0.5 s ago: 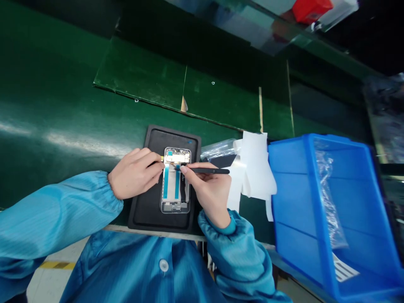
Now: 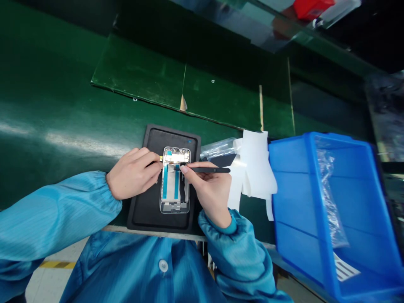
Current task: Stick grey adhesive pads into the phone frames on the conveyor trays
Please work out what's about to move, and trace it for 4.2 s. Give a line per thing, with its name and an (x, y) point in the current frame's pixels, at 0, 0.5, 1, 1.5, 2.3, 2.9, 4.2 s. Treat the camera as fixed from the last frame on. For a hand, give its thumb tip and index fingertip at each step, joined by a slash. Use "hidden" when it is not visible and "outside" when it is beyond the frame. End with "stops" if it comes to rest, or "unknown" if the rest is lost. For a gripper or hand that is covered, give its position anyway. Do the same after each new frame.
left hand: (160, 170)/(161, 168) (159, 170)/(161, 168) (159, 169)/(161, 167) (163, 175)/(169, 165) stops

